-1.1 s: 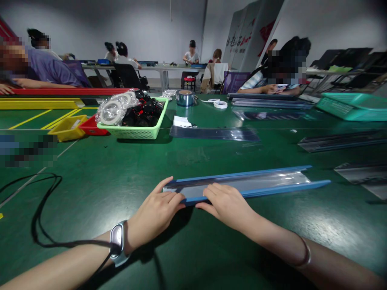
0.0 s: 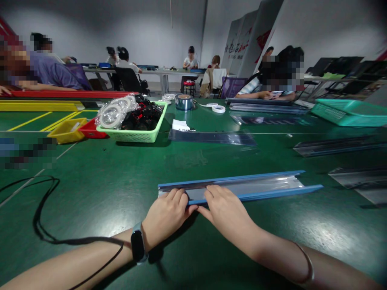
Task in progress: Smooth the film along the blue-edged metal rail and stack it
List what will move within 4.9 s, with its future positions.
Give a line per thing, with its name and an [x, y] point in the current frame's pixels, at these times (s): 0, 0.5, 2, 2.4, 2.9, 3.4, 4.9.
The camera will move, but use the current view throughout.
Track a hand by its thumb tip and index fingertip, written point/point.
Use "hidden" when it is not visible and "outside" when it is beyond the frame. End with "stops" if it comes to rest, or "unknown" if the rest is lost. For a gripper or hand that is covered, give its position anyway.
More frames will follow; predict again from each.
right hand: [199, 208]/[205, 198] [203, 208]/[206, 194] [202, 206]/[207, 197] [194, 213]/[189, 195] [196, 210]/[191, 193] [203, 213]/[203, 191] [196, 220]/[192, 195]

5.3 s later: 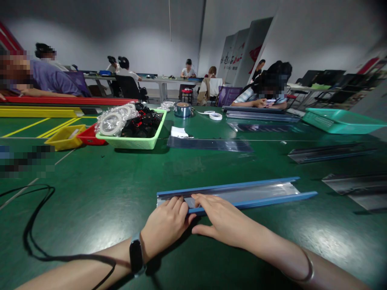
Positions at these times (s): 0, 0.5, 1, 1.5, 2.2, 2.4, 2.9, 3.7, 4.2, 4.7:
right hand: [195, 233]/[192, 200] [201, 230]/[201, 201] [211, 221]/[212, 199] [207, 213]/[215, 199] [208, 213]/[215, 198] [208, 213]/[216, 202] [207, 212]/[215, 202] [193, 214]/[187, 202] [194, 214]/[190, 205] [194, 215]/[191, 207]

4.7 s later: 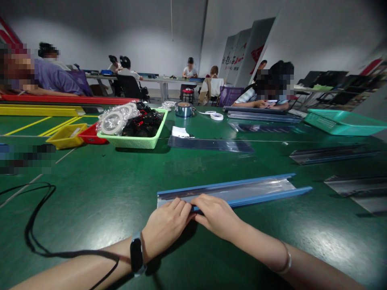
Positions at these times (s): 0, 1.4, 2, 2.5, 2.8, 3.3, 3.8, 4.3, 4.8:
left hand: [190, 215]/[189, 211] [189, 215]/[191, 211] [184, 214]/[188, 214] [192, 213]/[185, 212] [192, 211]/[185, 212] [192, 213]/[186, 211] [191, 212]/[187, 210] [191, 211]/[188, 203] [190, 210]/[185, 206]

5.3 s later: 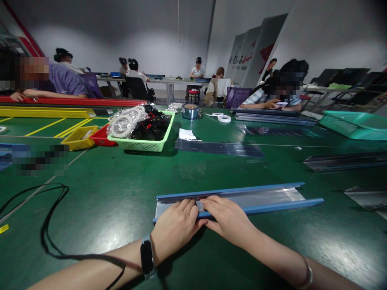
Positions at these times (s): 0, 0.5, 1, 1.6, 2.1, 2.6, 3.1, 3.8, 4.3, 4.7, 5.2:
right hand: [205, 222]/[200, 206] [203, 221]/[200, 207] [203, 221]/[200, 206] [205, 220]/[199, 206] [205, 219]/[201, 208] [206, 219]/[201, 207] [207, 219]/[202, 207] [205, 219]/[202, 207] [206, 219]/[202, 207] [206, 219]/[203, 210] [205, 219]/[209, 215]

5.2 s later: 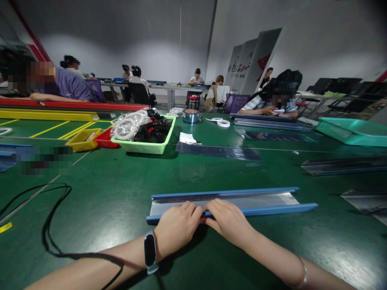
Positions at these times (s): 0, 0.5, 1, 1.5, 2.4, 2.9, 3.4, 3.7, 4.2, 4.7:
blue-edged metal rail with film: [229, 203] [225, 204] [228, 206] [228, 206] [228, 207] [227, 207] [227, 207] [231, 209] [233, 210] [235, 211]
left hand: [200, 219]/[198, 218] [199, 219]/[195, 218] [201, 220]/[191, 218] [202, 218]/[191, 217] [201, 219]/[191, 217] [202, 219]/[192, 217] [204, 220]/[194, 216] [204, 224]/[195, 217] [192, 228]/[204, 217] [190, 230]/[203, 216]
right hand: [205, 220]/[209, 215] [203, 219]/[211, 216] [205, 220]/[211, 217] [206, 219]/[209, 217] [206, 221]/[205, 215] [207, 221]/[204, 212] [208, 222]/[203, 212] [207, 226]/[202, 213] [209, 227]/[199, 213] [210, 228]/[197, 216]

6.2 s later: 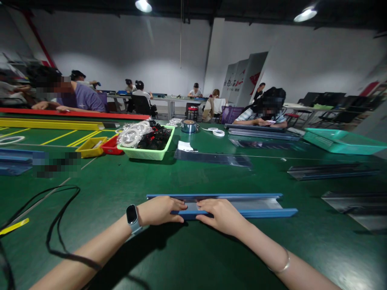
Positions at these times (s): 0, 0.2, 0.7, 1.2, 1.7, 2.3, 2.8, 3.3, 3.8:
left hand: [186, 223]/[191, 215] [191, 221]/[190, 217] [191, 220]/[196, 211] [191, 220]/[195, 211] [191, 221]/[197, 211] [189, 219]/[195, 210] [189, 219]/[195, 211] [189, 218]/[193, 211] [190, 219]/[198, 211]

